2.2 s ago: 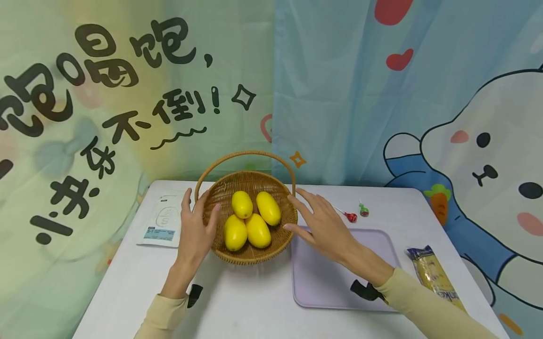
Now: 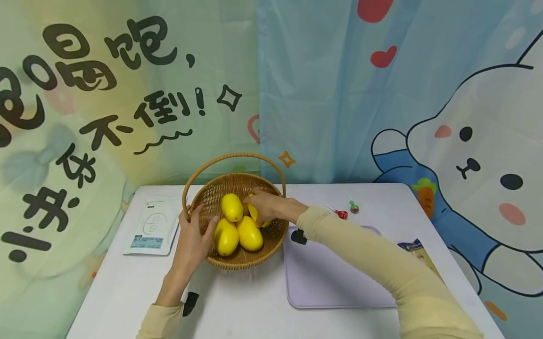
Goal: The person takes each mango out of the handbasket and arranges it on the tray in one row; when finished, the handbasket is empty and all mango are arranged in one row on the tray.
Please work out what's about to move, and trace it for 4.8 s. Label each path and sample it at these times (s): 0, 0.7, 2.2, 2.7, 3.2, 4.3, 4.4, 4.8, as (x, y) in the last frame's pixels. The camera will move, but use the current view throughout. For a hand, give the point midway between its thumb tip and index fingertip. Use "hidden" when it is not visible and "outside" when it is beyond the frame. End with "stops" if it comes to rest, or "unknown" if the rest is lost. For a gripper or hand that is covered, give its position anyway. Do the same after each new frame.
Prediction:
yellow mango: (259, 213) (254, 204) (310, 243) (303, 252) (300, 252) (294, 252) stops
right hand: (257, 212) (255, 209) (307, 243) (300, 252) (299, 252) (301, 242) (302, 237) (282, 213)

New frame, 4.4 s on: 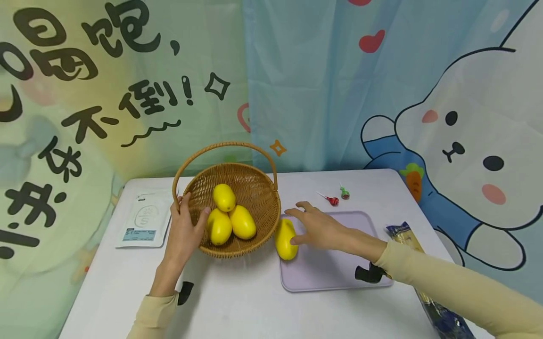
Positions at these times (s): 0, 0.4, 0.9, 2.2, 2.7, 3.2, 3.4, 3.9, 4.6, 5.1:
yellow mango: (224, 197) (224, 197) (224, 197) (223, 198) (225, 200) (226, 200) (228, 201) (262, 196) (315, 210) (314, 233)
right hand: (293, 225) (273, 202) (235, 193) (223, 193) (225, 197) (226, 198) (229, 199) (262, 199) (316, 208) (314, 229)

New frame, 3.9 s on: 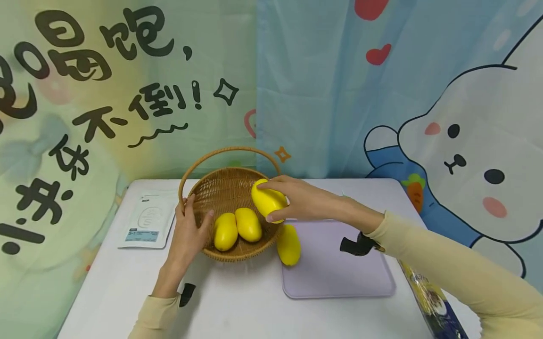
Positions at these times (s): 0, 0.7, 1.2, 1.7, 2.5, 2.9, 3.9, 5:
yellow mango: (269, 200) (320, 215) (317, 238) (317, 244) stops
right hand: (269, 203) (321, 214) (317, 235) (318, 239) (317, 222) (286, 208) (244, 211) (246, 223)

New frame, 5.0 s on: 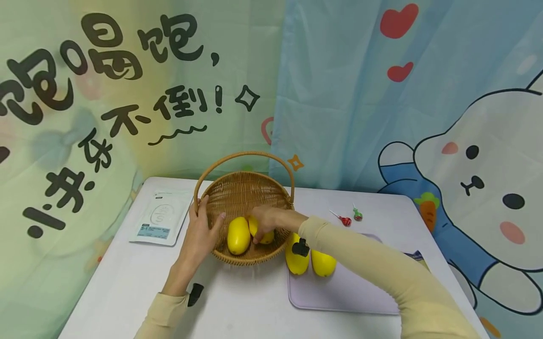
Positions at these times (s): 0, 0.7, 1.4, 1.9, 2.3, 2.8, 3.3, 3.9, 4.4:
yellow mango: (261, 230) (261, 222) (312, 218) (353, 235) (354, 255) (353, 259) (350, 260) (351, 265) (351, 265)
right hand: (256, 227) (257, 219) (307, 217) (346, 230) (348, 248) (346, 254) (344, 250) (314, 205) (256, 204)

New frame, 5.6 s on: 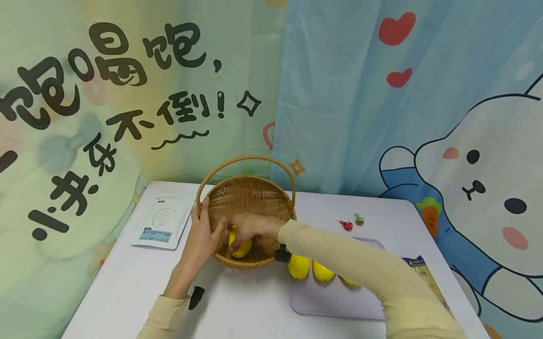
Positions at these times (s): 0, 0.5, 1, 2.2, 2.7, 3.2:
yellow mango: (240, 241) (243, 237) (255, 221) (382, 259) (376, 264) (376, 264)
right hand: (237, 237) (240, 233) (253, 219) (376, 253) (370, 260) (370, 260)

